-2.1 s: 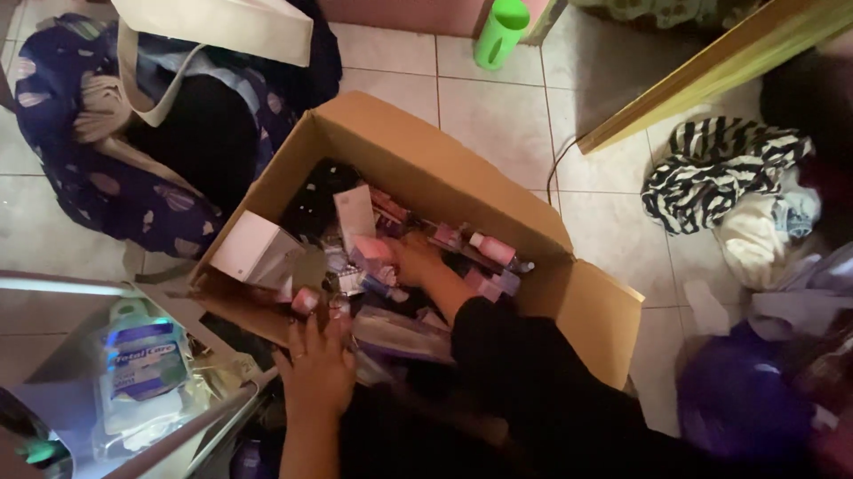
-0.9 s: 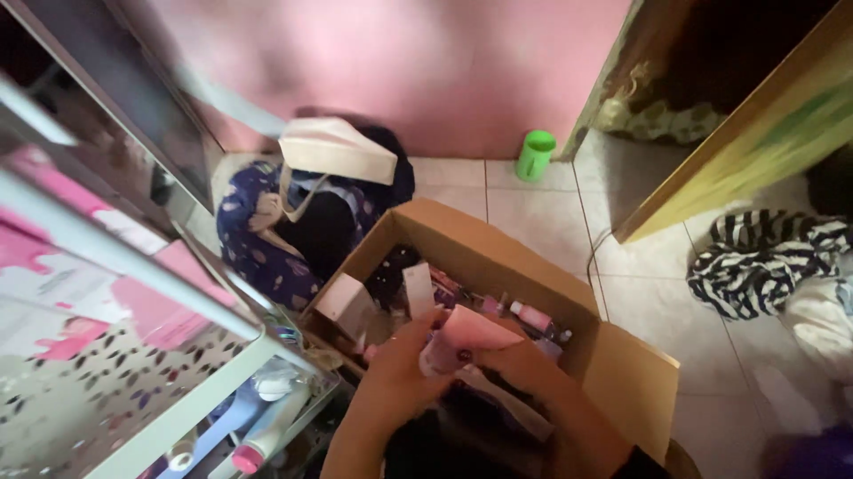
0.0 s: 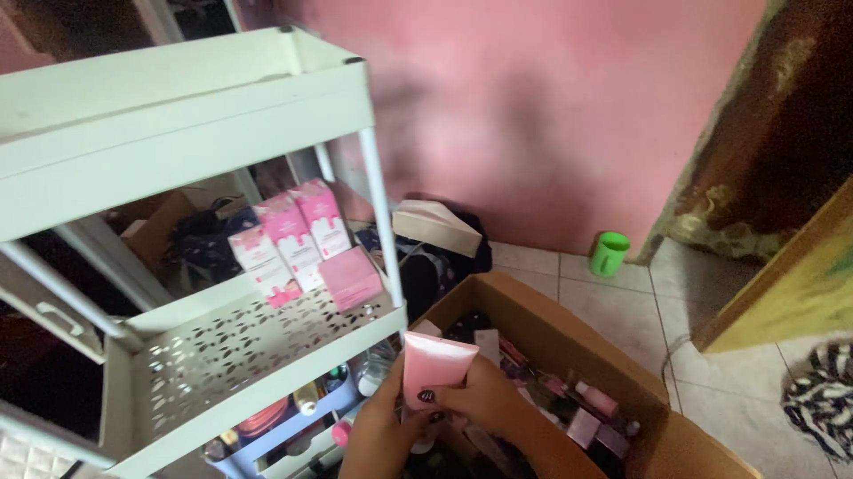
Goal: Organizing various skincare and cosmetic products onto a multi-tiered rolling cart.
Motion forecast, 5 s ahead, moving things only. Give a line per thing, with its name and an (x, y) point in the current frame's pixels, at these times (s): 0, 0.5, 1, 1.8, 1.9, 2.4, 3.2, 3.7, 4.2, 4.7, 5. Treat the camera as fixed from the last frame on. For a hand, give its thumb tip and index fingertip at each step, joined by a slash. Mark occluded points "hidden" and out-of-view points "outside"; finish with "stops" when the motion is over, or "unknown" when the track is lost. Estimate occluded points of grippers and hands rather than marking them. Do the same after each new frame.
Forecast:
pink Lavojoy tube: (435, 374) (357, 384) (76, 319) outside outside hidden outside outside outside outside outside
left hand: (433, 413)/(408, 345) (378, 412)/(345, 349) (195, 355)/(154, 298) (170, 379)/(118, 312) (144, 381)/(81, 315) (43, 357)/outside (35, 273)/outside (47, 275)/outside (55, 277)/outside (60, 277)/outside (56, 283)/outside
right hand: (430, 396)/(424, 382) (385, 406)/(383, 345) (362, 433)/(349, 379) (243, 355)/(217, 314) (246, 315)/(230, 281) outside (209, 40)/outside (216, 2)/outside (190, 30)/outside (229, 46)/(213, 3) (237, 34)/outside

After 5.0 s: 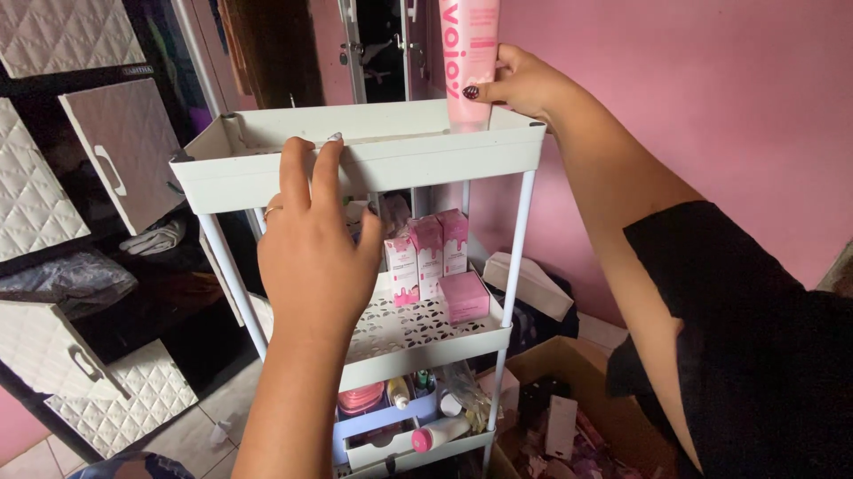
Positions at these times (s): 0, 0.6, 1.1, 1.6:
pink Lavojoy tube: (469, 51) (471, 52) (471, 51) (490, 36)
right hand: (470, 92)/(469, 64) (474, 100)/(467, 79) (474, 100)/(469, 79) (612, 248)/(593, 228)

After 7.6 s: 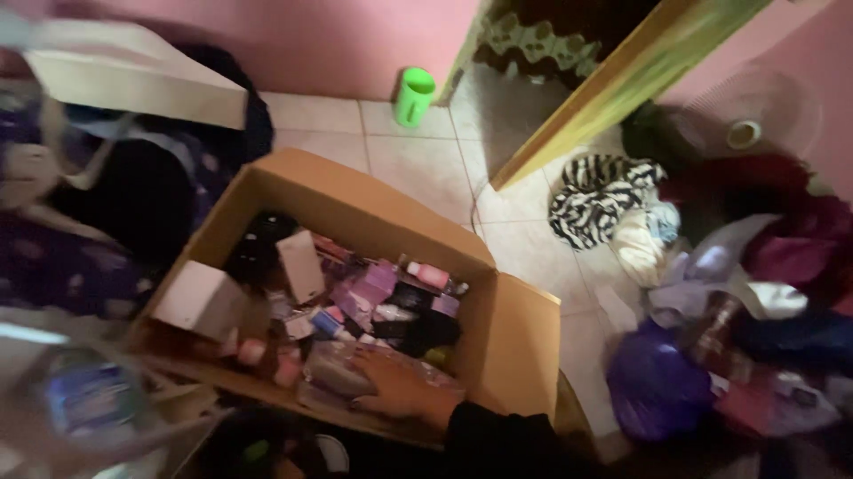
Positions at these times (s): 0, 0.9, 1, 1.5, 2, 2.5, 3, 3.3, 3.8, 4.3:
black jar with white lid label: hidden (245, 363) (239, 373) (192, 401) outside hidden hidden hidden hidden hidden
right hand: (355, 406)/(351, 360) (258, 350)/(253, 310) (244, 374)/(241, 314) (203, 387)/(162, 360) outside unknown

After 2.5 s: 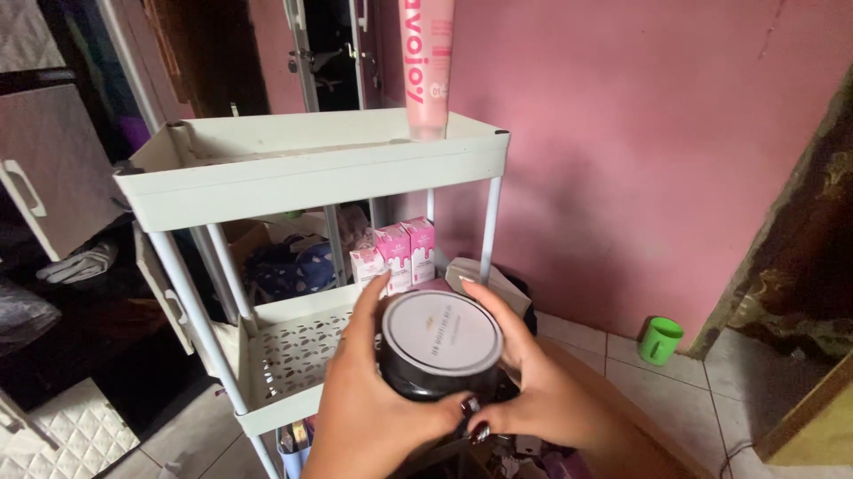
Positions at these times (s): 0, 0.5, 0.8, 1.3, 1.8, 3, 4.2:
black jar with white lid label: (440, 349) (476, 333) (549, 143) (435, 71) (428, 106) (429, 114) (426, 113)
left hand: (462, 401)/(387, 270) (430, 356)/(379, 256) (376, 292)/(340, 208) (355, 163)/(324, 101) (364, 151)/(322, 162) (376, 161)/(318, 157) (463, 370)/(455, 324)
right hand: (474, 428)/(465, 287) (499, 378)/(487, 289) (562, 128)/(553, 109) (426, 82)/(459, 33) (409, 123)/(455, 82) (444, 117)/(461, 83) (496, 417)/(503, 367)

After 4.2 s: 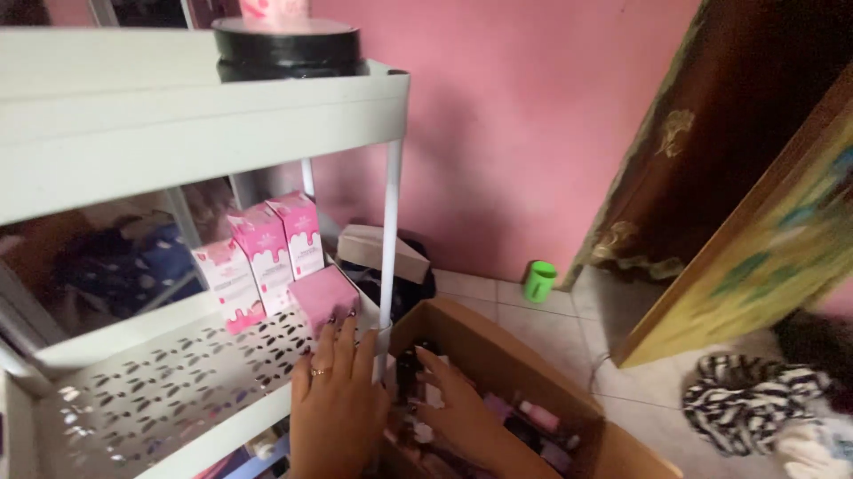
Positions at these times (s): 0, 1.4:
left hand: (380, 380)/(364, 328) (376, 369)/(363, 310)
right hand: (420, 410)/(421, 351) (454, 425)/(445, 399)

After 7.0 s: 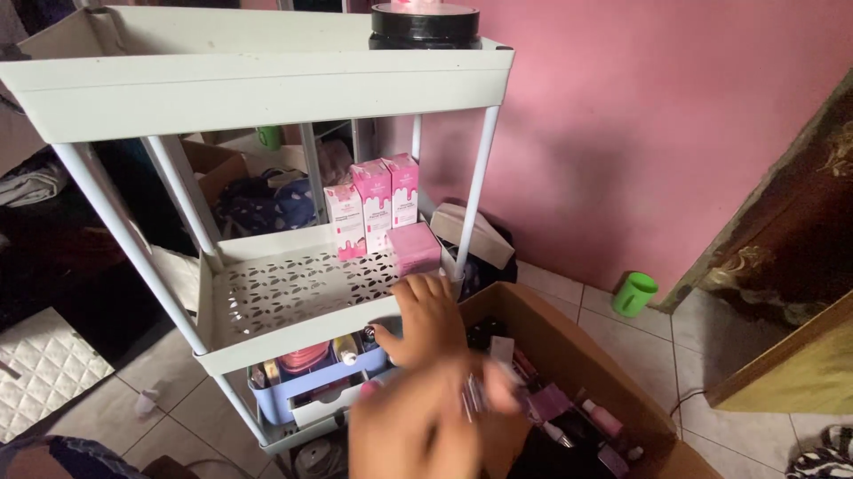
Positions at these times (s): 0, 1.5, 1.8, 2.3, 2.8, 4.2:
left hand: (442, 446)/(436, 432) (383, 270)/(372, 286) stops
right hand: (379, 328)/(394, 291) (388, 314)/(386, 267) (392, 312)/(386, 270) (388, 315)/(383, 267) (388, 318)/(383, 267) (385, 311)/(381, 266)

